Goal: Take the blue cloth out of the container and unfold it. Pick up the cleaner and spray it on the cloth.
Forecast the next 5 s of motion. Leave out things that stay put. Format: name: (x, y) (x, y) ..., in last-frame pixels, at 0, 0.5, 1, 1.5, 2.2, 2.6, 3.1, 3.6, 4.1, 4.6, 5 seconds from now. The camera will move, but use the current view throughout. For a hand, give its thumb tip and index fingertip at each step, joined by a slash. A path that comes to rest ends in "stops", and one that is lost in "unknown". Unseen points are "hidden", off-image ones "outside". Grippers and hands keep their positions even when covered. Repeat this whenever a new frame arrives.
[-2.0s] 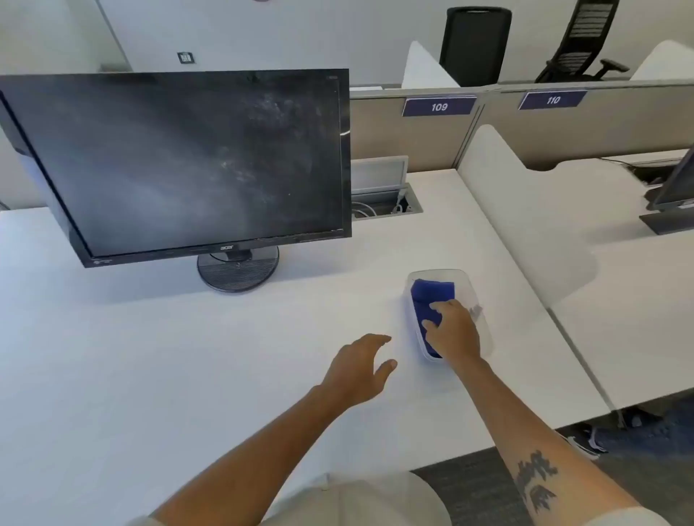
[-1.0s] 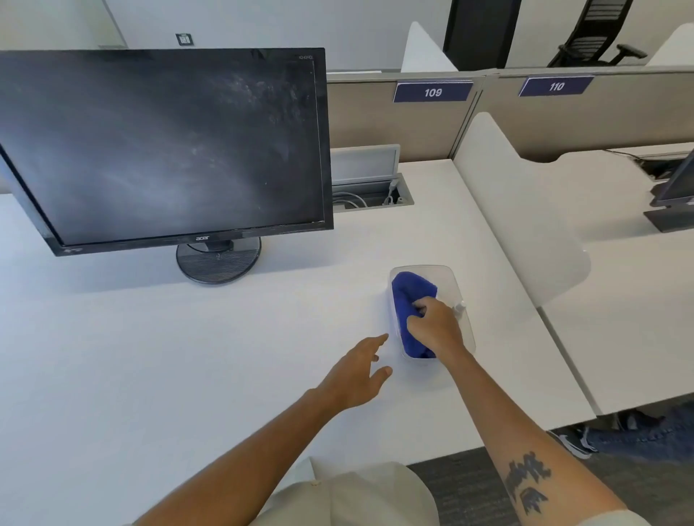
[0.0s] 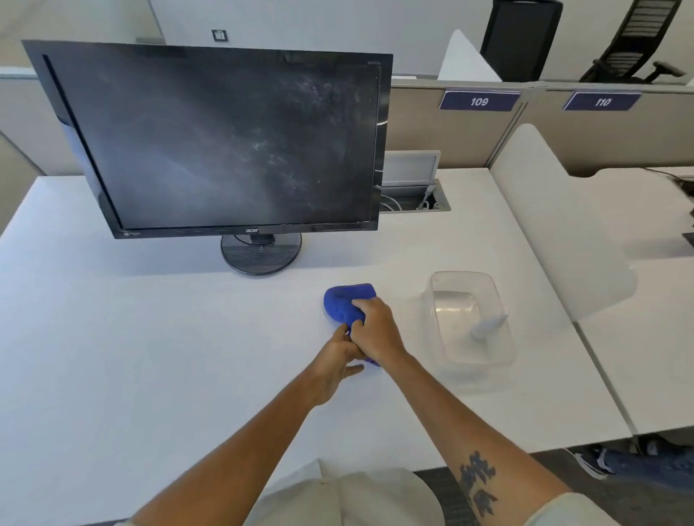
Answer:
blue cloth: (350, 312) (344, 326) (342, 331) (345, 337) stops
small white spray bottle: (488, 325) (488, 325) (488, 325) (484, 327) (479, 328) (471, 303) (387, 314) (358, 331) (376, 360) (386, 382) (384, 373)
left hand: (364, 356)/(368, 324) (335, 382)/(345, 379) (330, 372)/(323, 357) (413, 379)/(416, 332) (435, 393)/(444, 347) (434, 363)/(428, 323) (379, 343)/(369, 316) (349, 356)/(357, 338) (337, 387)/(337, 361) (331, 403)/(330, 368) (329, 400)/(327, 368)
right hand: (358, 322)/(352, 309) (330, 353)/(334, 337) (357, 349)/(350, 348) (462, 314)/(463, 294) (497, 343)/(483, 325) (466, 308)/(477, 292) (373, 308)/(392, 298) (362, 311)/(340, 313) (374, 333)/(359, 343) (377, 347)/(382, 386) (377, 331)/(379, 372)

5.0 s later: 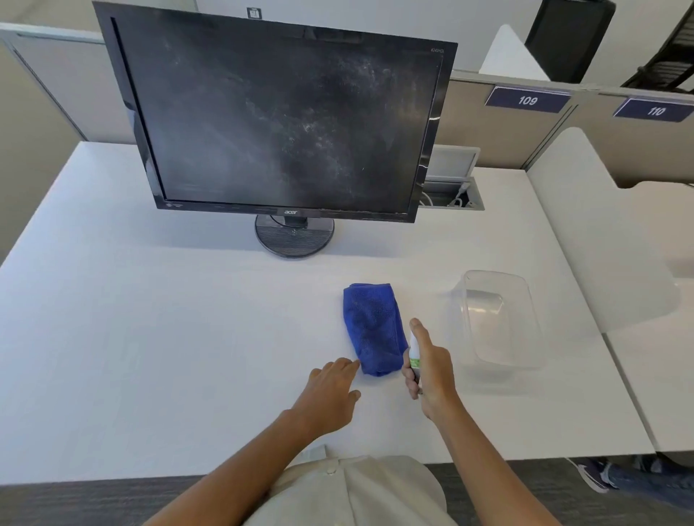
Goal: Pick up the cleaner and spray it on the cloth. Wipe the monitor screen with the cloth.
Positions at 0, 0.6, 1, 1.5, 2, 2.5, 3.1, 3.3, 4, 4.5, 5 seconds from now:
blue cloth: (375, 329) (375, 329) (375, 329) (375, 329) (375, 329) (375, 329) (375, 329) (371, 326) (361, 336) (350, 308) (336, 277)
small white spray bottle: (415, 364) (409, 369) (420, 383) (443, 349) stops
left hand: (357, 386)/(356, 355) (355, 378)/(354, 348) (359, 364)/(363, 348) (413, 359)/(431, 340) (424, 371)/(442, 343) (426, 368)/(434, 338) (361, 334)/(359, 313) (357, 335)/(343, 310) (355, 334)/(354, 331) (338, 300)/(347, 295) (319, 266)/(332, 273)
right hand: (413, 322)/(412, 363) (407, 337)/(403, 375) (421, 343)/(412, 379) (443, 336)/(434, 341) (440, 341)/(443, 342) (436, 356)/(451, 337) (403, 324)/(406, 299) (386, 325)/(396, 303) (369, 332)/(390, 319) (362, 291)/(353, 296) (356, 254)/(338, 264)

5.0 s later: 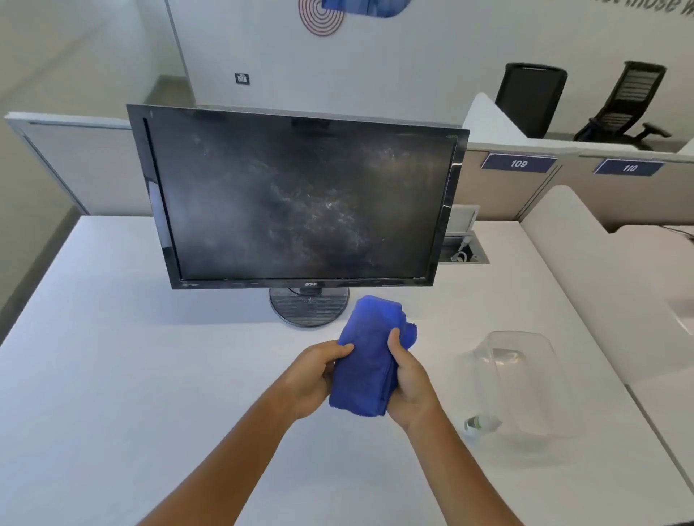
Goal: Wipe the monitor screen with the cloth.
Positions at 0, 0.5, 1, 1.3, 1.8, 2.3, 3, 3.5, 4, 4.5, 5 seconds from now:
blue cloth: (369, 355) (422, 239) (401, 160) (205, 164) (375, 151) (387, 227) (244, 233) (195, 223) (176, 141) (193, 234) (198, 252)
left hand: (352, 347)/(364, 351) (205, 158)/(195, 122) (155, 122)/(184, 111) (153, 80)/(188, 111) (146, 84)/(182, 102) (147, 88)/(189, 112) (146, 89)/(188, 110) (134, 74)/(183, 108) (117, 37)/(190, 111) (103, 30)/(188, 107) (101, 32)/(185, 106)
right hand: (390, 332)/(368, 339) (438, 221)/(422, 231) (381, 156)/(391, 163) (200, 195)/(182, 151) (370, 165)/(383, 133) (375, 241)/(393, 229) (259, 252)/(234, 216) (207, 239)/(178, 201) (200, 155)/(175, 109) (210, 237)/(176, 211) (210, 263)/(181, 230)

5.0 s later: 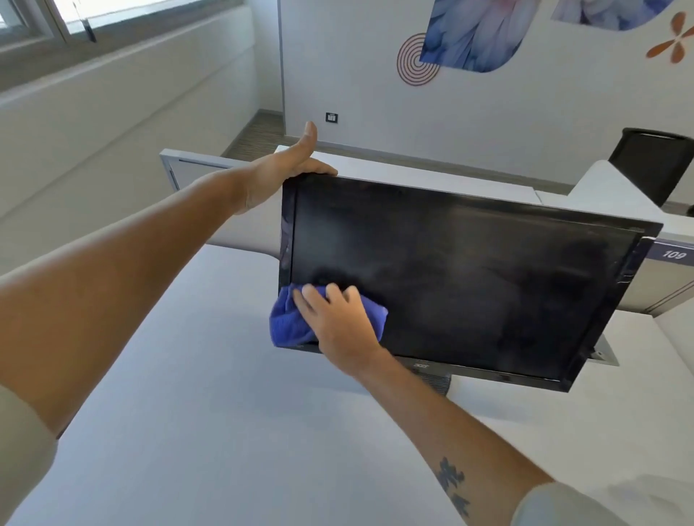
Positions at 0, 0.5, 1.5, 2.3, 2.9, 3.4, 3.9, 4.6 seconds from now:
blue cloth: (314, 316) (376, 365) (369, 370) (405, 379) (442, 385) (560, 407) (456, 387) (610, 260)
left hand: (318, 113)/(346, 174) (326, 120)/(349, 173) (332, 140)/(350, 181) (334, 146)/(353, 180) (383, 194)/(335, 191) (386, 195)/(339, 187) (380, 193)/(341, 188) (365, 191)/(341, 188)
right hand: (323, 328)/(302, 290) (379, 377)/(361, 350) (374, 381)/(365, 363) (400, 396)/(399, 376) (436, 401)/(435, 376) (545, 416)/(564, 393) (472, 398)/(460, 364) (587, 284)/(624, 263)

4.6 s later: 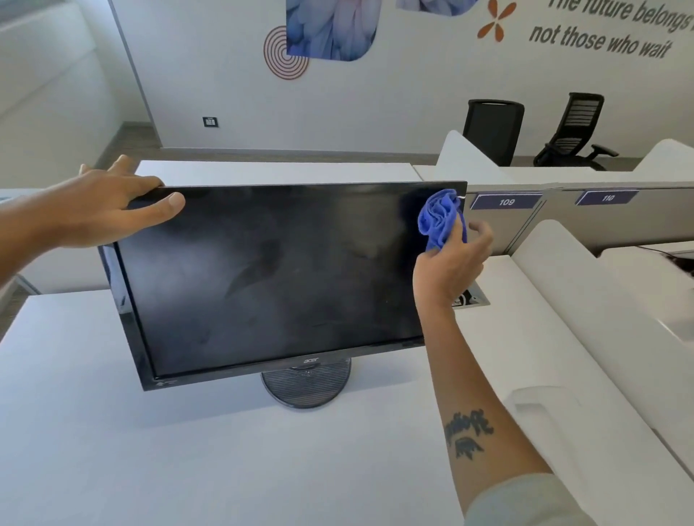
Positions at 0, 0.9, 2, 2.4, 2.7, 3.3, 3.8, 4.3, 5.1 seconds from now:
blue cloth: (440, 219) (435, 226) (416, 350) (319, 363) (267, 373) (149, 400) (124, 346) (110, 279) (394, 250)
left hand: (178, 200)/(169, 200) (179, 201)/(168, 202) (181, 203)/(159, 209) (181, 204)/(158, 208) (174, 198)/(142, 220) (174, 198)/(138, 221) (156, 171)/(132, 226) (141, 135)/(157, 197) (145, 147)/(162, 187)
right hand: (429, 244)/(450, 220) (434, 249)/(449, 223) (407, 353)/(423, 335) (323, 379)/(325, 350) (272, 386)/(271, 362) (151, 405)/(152, 398) (138, 323)/(131, 334) (103, 248)/(107, 262) (366, 241)/(371, 232)

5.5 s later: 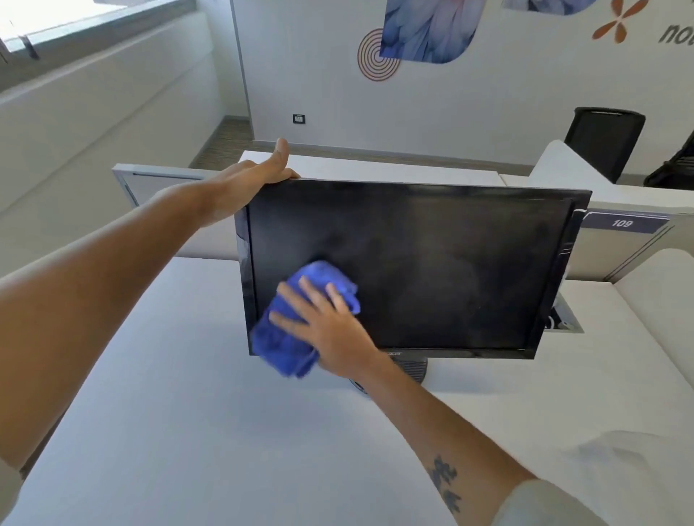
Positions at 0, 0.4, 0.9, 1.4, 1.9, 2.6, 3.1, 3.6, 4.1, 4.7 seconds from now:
blue cloth: (304, 318) (413, 224) (334, 289) (344, 357) (449, 259) (503, 292) (427, 326) (504, 315) (500, 351) (409, 361)
left hand: (294, 134)/(306, 179) (292, 137)/(312, 183) (288, 141)/(311, 183) (287, 139)/(312, 185) (294, 145)/(313, 187) (289, 145)/(314, 181) (294, 146)/(317, 184) (292, 149)/(317, 184) (286, 149)/(308, 180) (286, 151)/(308, 179)
right hand: (314, 342)/(279, 313) (395, 235)/(408, 194) (345, 298)/(309, 275) (357, 371)/(321, 346) (413, 275)/(445, 234) (489, 313)/(520, 279) (423, 347)/(419, 303) (489, 329)/(518, 294) (488, 365)/(507, 339) (406, 382)/(411, 348)

